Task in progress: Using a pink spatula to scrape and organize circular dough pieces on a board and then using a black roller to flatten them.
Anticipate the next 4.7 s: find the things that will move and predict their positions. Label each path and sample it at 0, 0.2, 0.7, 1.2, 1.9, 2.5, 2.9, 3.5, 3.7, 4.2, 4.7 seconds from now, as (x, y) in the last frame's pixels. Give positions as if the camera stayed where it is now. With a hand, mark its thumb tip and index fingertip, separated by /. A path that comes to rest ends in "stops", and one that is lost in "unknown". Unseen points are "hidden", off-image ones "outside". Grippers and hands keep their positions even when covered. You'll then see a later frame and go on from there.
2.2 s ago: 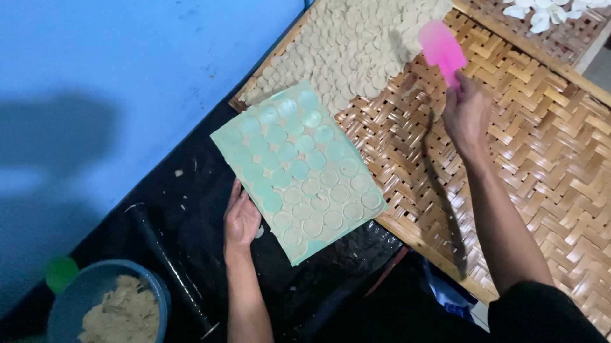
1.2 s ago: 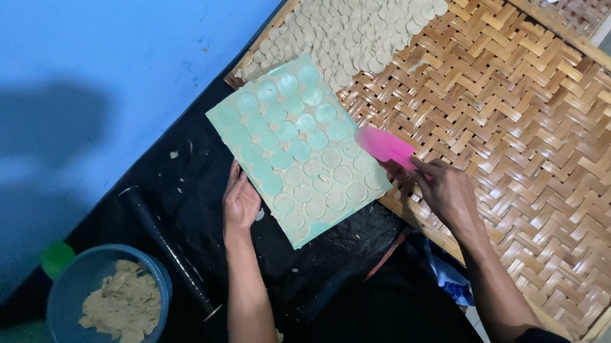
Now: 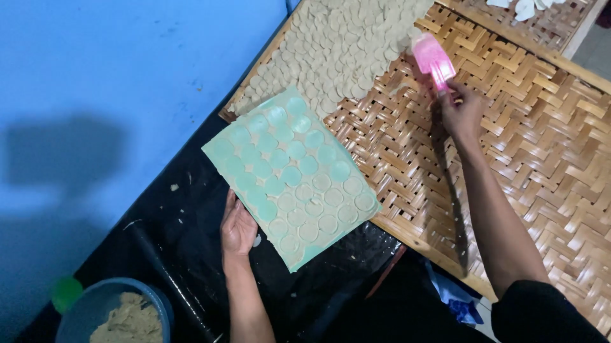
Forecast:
pink spatula: (434, 63) (436, 39) (442, 32) (380, 129) (368, 153) (342, 132) (345, 160) (370, 155) (378, 160) (412, 151) (397, 138)
mint green plastic sheet: (291, 178) (291, 179) (290, 178) (296, 173) (297, 174) (298, 178) (299, 177) (298, 174) (302, 176) (292, 182) (312, 162)
round beige dough piece: (416, 38) (420, 15) hidden hidden hidden hidden hidden hidden hidden hidden hidden
left hand: (240, 202)/(239, 177) (240, 202)/(239, 178) (239, 203)/(239, 179) (241, 194)/(243, 175) (237, 193)/(243, 174) (246, 192)/(234, 176) (246, 192)/(235, 174) (311, 144)/(315, 121) (320, 137)/(339, 131) (297, 134)/(299, 124) (264, 172)/(262, 160)
right hand: (442, 92)/(448, 81) (445, 65)/(452, 55) (454, 61)/(456, 45) (401, 157)/(402, 143) (388, 170)/(391, 160) (359, 144)/(359, 146) (376, 186)/(367, 172) (390, 179)/(395, 174) (399, 184)/(403, 177) (430, 181)/(432, 177) (426, 169)/(427, 162)

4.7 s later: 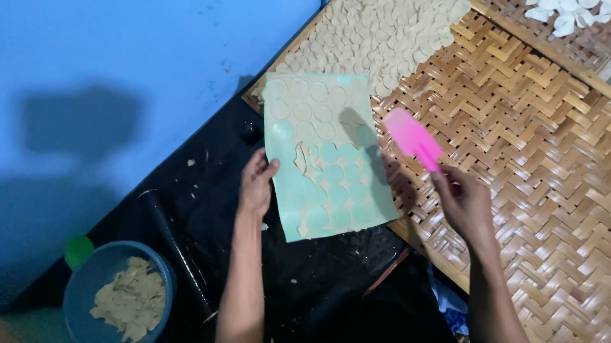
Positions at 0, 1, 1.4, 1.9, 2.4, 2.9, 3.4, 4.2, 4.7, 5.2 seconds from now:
pink spatula: (415, 140) (377, 163) (376, 160) (374, 161) (415, 127) (468, 44) (473, 38) (364, 166) (360, 169) (358, 169)
mint green plastic sheet: (327, 156) (331, 176) (333, 178) (336, 179) (336, 180) stops
round beige dough piece: hidden (342, 152) (342, 152) (346, 147) (390, 107) (452, 21) (446, 26) hidden hidden hidden
left hand: (279, 161)/(277, 148) (292, 202)/(279, 186) (296, 204)/(283, 189) (295, 204)/(283, 189) (293, 201)/(282, 187) stops
right hand: (441, 175)/(443, 168) (397, 189)/(399, 175) (397, 185)/(400, 173) (401, 188)/(397, 178) (431, 159)/(431, 149) (474, 72)/(480, 65) (489, 69)/(488, 54) (385, 195)/(385, 181) (384, 195)/(383, 182) (385, 197)/(381, 184)

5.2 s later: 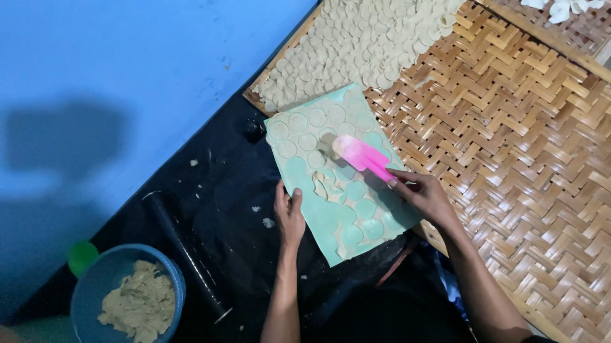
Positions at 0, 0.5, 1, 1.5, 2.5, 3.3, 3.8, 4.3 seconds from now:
pink spatula: (365, 157) (437, 87) (477, 27) (488, 19) (350, 156) (344, 161) (443, 68) (485, 18)
round beige dough piece: (339, 146) (418, 67) (457, 8) (454, 11) hidden hidden hidden hidden
round beige dough piece: (316, 159) (316, 159) (316, 159) (316, 159) (316, 159) (314, 155) (426, 45) outside
right hand: (393, 184)/(389, 171) (450, 120)/(453, 109) (482, 51)/(488, 45) (499, 58)/(496, 34) (378, 180)/(375, 165) (375, 187)/(371, 172) (454, 104)/(457, 92) (489, 47)/(496, 41)

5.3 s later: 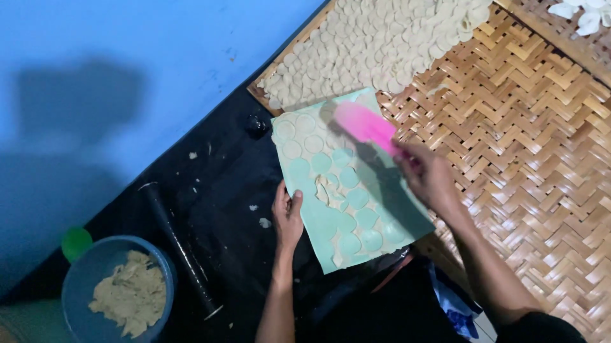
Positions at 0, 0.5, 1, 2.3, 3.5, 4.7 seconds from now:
pink spatula: (368, 126) (330, 154) (327, 154) (506, 27) (404, 125) (401, 145)
round beige dough piece: (292, 150) (292, 150) (292, 150) (492, 3) hidden hidden
right hand: (401, 161)/(395, 145) (359, 187)/(353, 163) (356, 184)/(348, 165) (506, 60)/(514, 50) (424, 160)/(423, 142) (418, 176)/(419, 162)

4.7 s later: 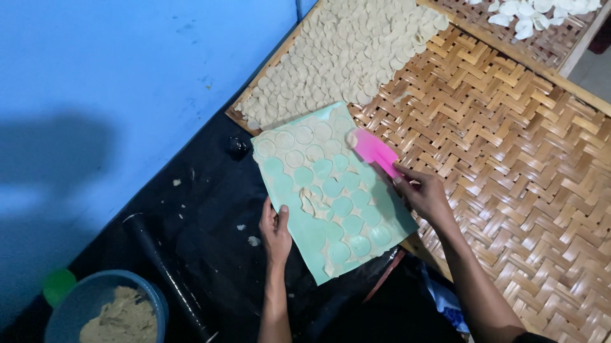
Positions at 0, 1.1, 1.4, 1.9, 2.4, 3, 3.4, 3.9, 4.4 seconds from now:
pink spatula: (377, 152) (347, 144) (370, 150) (391, 143) (434, 105) (459, 42) (454, 36) (427, 60) (345, 152)
mint green plastic sheet: (332, 191) (333, 190) (332, 182) (332, 182) (332, 182) (332, 182) (322, 179) (318, 180) (311, 185)
round beige dough piece: (351, 140) (315, 130) (342, 134) (364, 122) (414, 84) (441, 21) (437, 22) (443, 23) (443, 23)
left hand: (284, 206)/(276, 191) (286, 207)/(277, 193) (292, 211)/(251, 196) outside/(594, 221) (282, 213)/(249, 200) (278, 226)/(269, 222) (276, 221)/(280, 218) (270, 214)/(274, 206) (272, 210)/(267, 196)
right hand: (396, 181)/(395, 167) (375, 184)/(370, 163) (391, 186)/(389, 167) (416, 182)/(415, 164) (442, 139)/(446, 125) (461, 69)/(468, 57) (465, 82)/(465, 51) (435, 104)/(440, 83) (370, 184)/(366, 165)

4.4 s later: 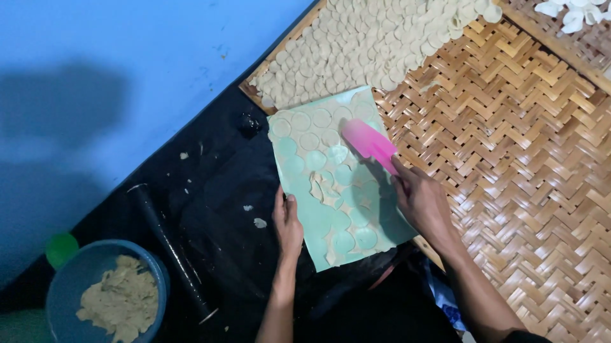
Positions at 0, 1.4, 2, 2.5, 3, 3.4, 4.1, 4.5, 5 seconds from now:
pink spatula: (372, 145) (356, 149) (435, 98) (504, 40) (492, 38) (467, 66) (403, 129) (394, 128) (388, 127)
round beige dough piece: (330, 138) (326, 142) (415, 75) (486, 15) (480, 12) hidden hidden hidden hidden
right hand: (396, 180)/(393, 160) (382, 180)/(378, 162) (445, 136)/(448, 120) (502, 73)/(512, 60) (487, 79)/(503, 54) (472, 112)/(479, 88) (417, 166)/(418, 145) (412, 162)/(411, 145) (403, 159)/(404, 144)

